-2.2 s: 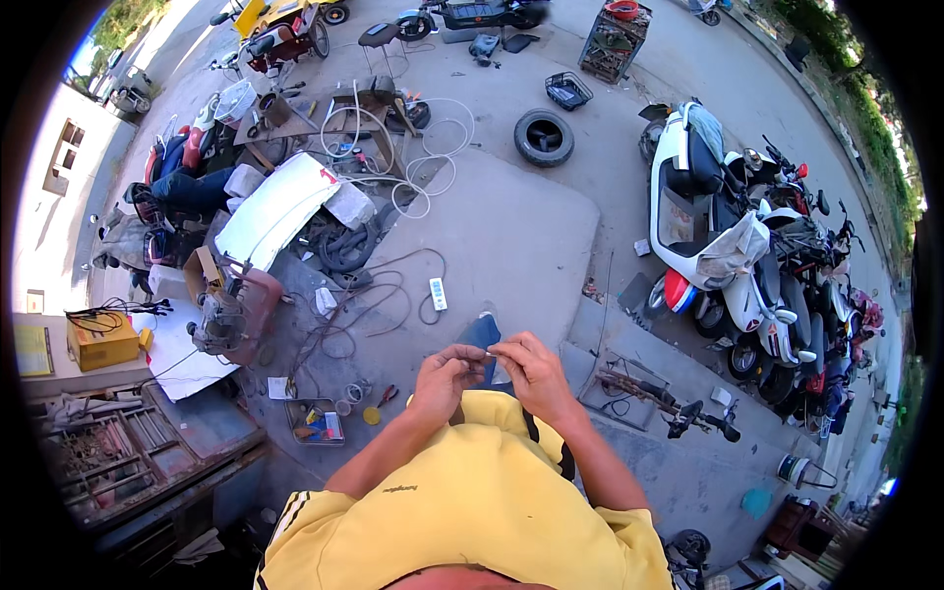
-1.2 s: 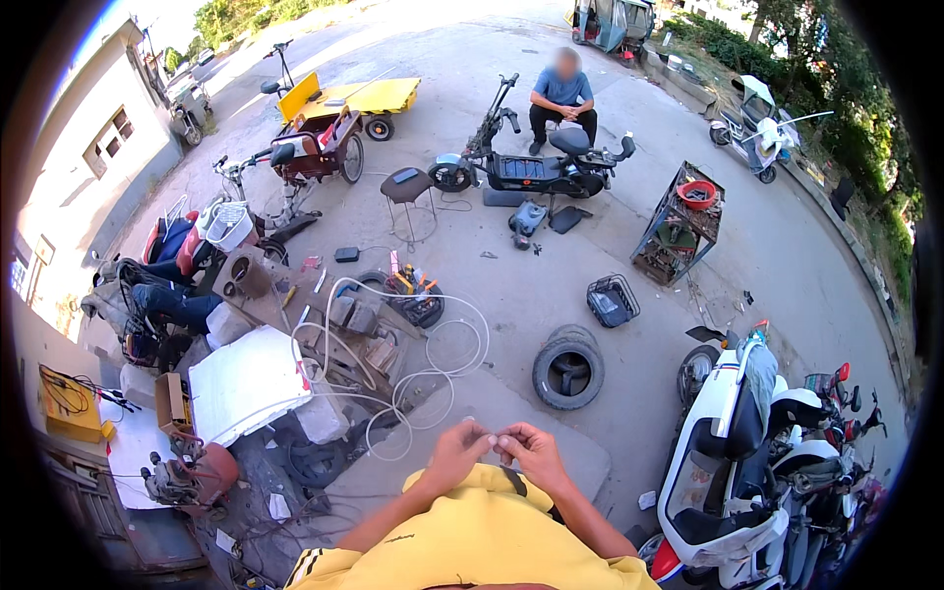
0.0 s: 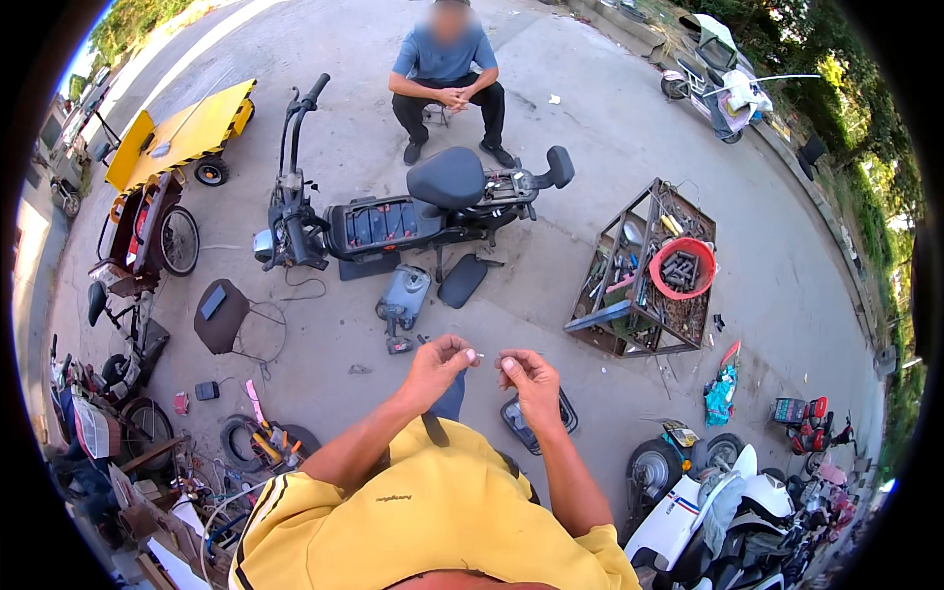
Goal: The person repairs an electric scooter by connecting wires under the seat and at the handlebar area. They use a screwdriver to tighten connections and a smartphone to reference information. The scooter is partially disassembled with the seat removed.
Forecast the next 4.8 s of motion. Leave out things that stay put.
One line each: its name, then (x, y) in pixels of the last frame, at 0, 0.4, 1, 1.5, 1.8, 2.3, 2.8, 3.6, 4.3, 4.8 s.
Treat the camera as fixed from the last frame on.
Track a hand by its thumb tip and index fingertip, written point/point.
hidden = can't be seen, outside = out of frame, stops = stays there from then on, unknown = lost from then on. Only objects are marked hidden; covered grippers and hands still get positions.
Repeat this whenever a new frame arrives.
small white wire connector: (479, 357) (503, 206) (497, 162) (489, 186) stops
left hand: (471, 352)/(473, 354) (500, 204)/(498, 205) (494, 161)/(494, 161) (491, 178)/(490, 180) stops
right hand: (505, 362)/(500, 358) (545, 231)/(540, 233) (491, 190)/(494, 187) stops

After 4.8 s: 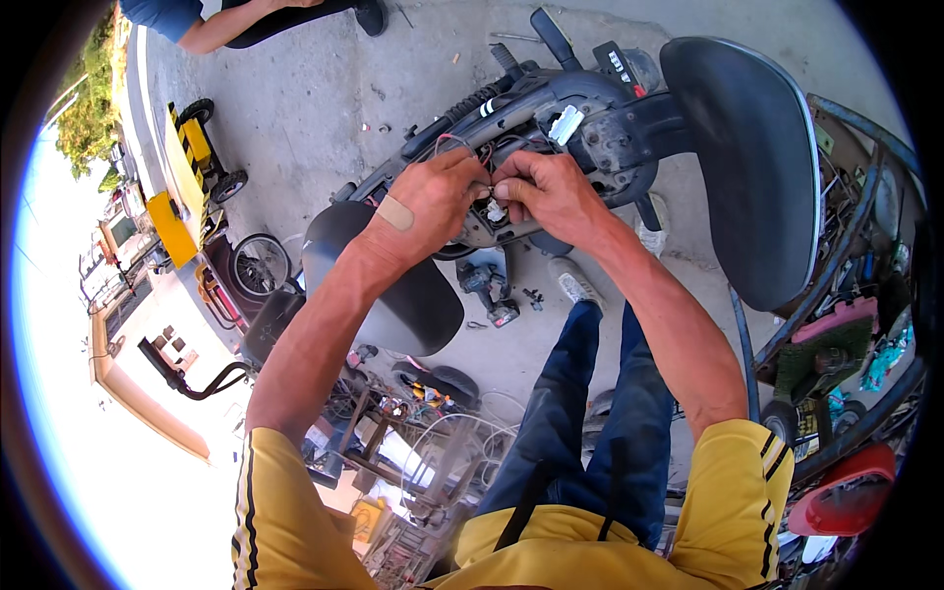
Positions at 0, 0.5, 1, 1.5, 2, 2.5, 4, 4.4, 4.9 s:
small white wire connector: (491, 187) (488, 185) (492, 176) (497, 168) (490, 150) (492, 148) (487, 153) stops
left hand: (474, 190)/(479, 178) (474, 188)/(474, 179) (452, 176)/(460, 145) (460, 171)/(480, 162) (482, 156)/(493, 145) (480, 148)/(483, 144) (473, 149)/(479, 148) (469, 150)/(476, 147) (465, 152)/(470, 151)
right hand: (502, 188)/(501, 192) (497, 184)/(499, 183) (514, 190)/(503, 172) (513, 174)/(509, 171) (503, 166)/(503, 162) (502, 161)/(505, 157) (499, 163)/(502, 156) (498, 161)/(501, 155) (498, 164)/(504, 164)

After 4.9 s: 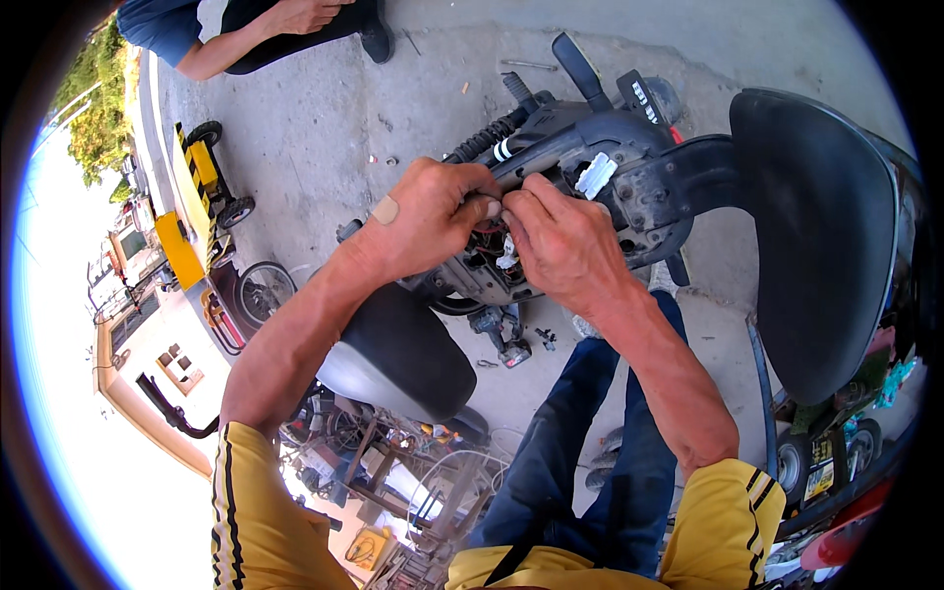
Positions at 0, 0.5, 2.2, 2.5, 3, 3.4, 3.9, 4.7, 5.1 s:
small white wire connector: (499, 205) (505, 197) (502, 188) (504, 194) (506, 196) (508, 196) (506, 194) (485, 179) (482, 166)
left hand: (480, 203)/(485, 201) (494, 194)/(501, 193) (493, 187)/(492, 202) (494, 190)/(493, 204) (491, 195)/(492, 203) (492, 192)/(494, 197) (496, 191)/(500, 190) (484, 163)/(480, 170) (474, 157)/(476, 163)
right hand: (517, 217)/(524, 218) (519, 208)/(520, 202) (516, 205)/(515, 192) (518, 207)/(513, 193) (515, 210)/(513, 200) (515, 206)/(513, 199) (520, 205)/(518, 195) (730, 485)/(751, 472) unknown

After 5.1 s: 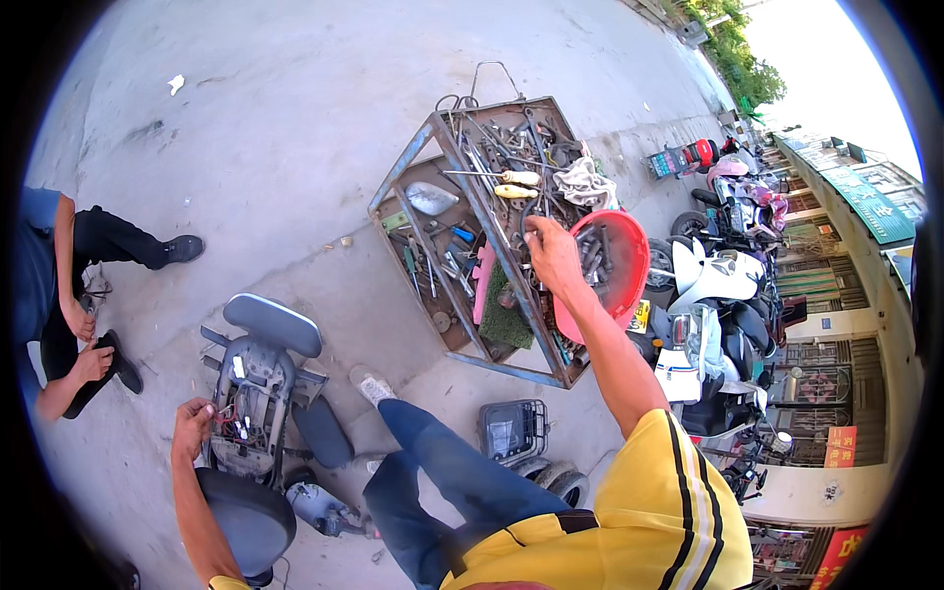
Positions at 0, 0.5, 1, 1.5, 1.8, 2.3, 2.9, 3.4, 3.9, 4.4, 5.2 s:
small screwdriver: hidden hidden hidden hidden hidden hidden hidden (576, 111) (360, 322) (242, 403) (242, 407)
right hand: (532, 236)/(532, 222) (524, 182)/(521, 175) (523, 166)/(517, 160) (515, 166)/(511, 153) (512, 170)/(518, 155) (551, 168)/(542, 162) (542, 152)/(534, 140) (580, 116)/(584, 108) (363, 317)/(351, 304) (245, 408)/(245, 397) (242, 408)/(247, 406)

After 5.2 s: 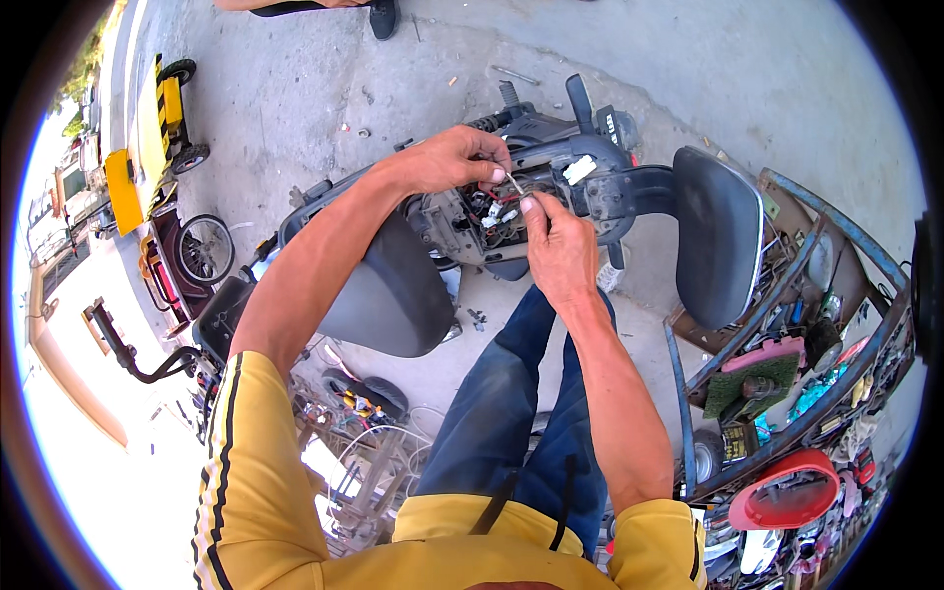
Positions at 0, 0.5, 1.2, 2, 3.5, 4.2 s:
small white wire connector: (507, 176) (505, 175) (502, 173) (500, 179) hidden (427, 466)
small screwdriver: (525, 198) (544, 199) (524, 191) (524, 190) (853, 445) hidden
left hand: (505, 176)/(503, 180) (504, 175)/(504, 178) (499, 173)/(500, 176) (495, 179)/(493, 182) (428, 105)/(443, 85) (421, 473)/(435, 448)
right hand: (528, 203)/(530, 200) (544, 210)/(545, 209) (508, 192)/(514, 179) (510, 191)/(514, 178) (847, 445)/(861, 441) (571, 485)/(571, 467)

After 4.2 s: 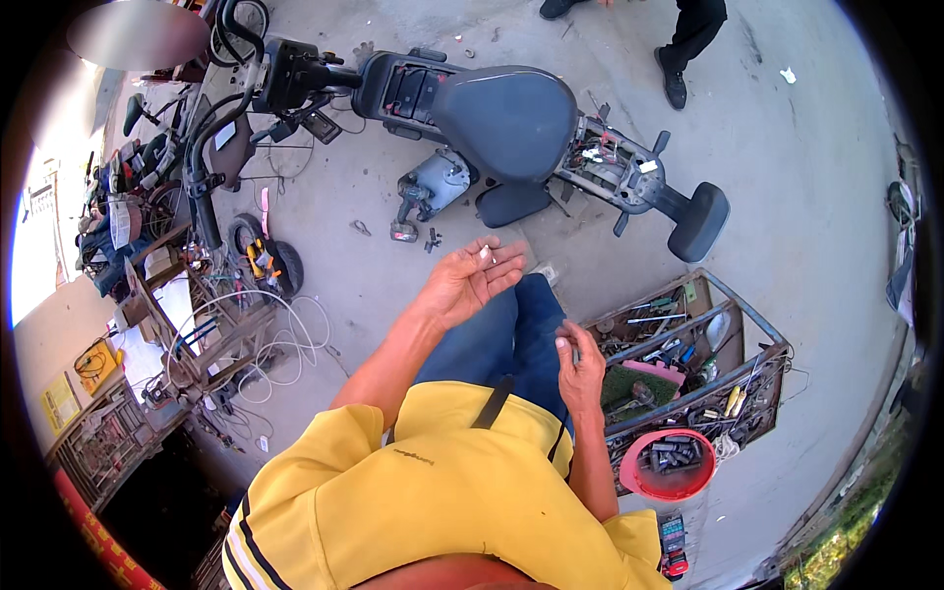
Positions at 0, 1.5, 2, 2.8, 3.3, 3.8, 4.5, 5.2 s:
dark smartphone: (224, 134) (224, 134) (224, 134) (224, 134) (224, 134) (237, 139) (235, 115) (232, 115)
left hand: (489, 255)/(504, 244) (639, 169)/(640, 159) (520, 290)/(520, 284) (361, 381)/(365, 380) (259, 244)/(252, 228) (237, 165)/(230, 135) (221, 141)/(228, 110) (238, 97)/(244, 112)
right hand: (563, 340)/(567, 325) (571, 366)/(574, 359) (572, 358)/(576, 352) (512, 387)/(517, 383) (457, 306)/(463, 300) (320, 382)/(320, 386) (233, 123)/(246, 117) (237, 129)/(241, 113)

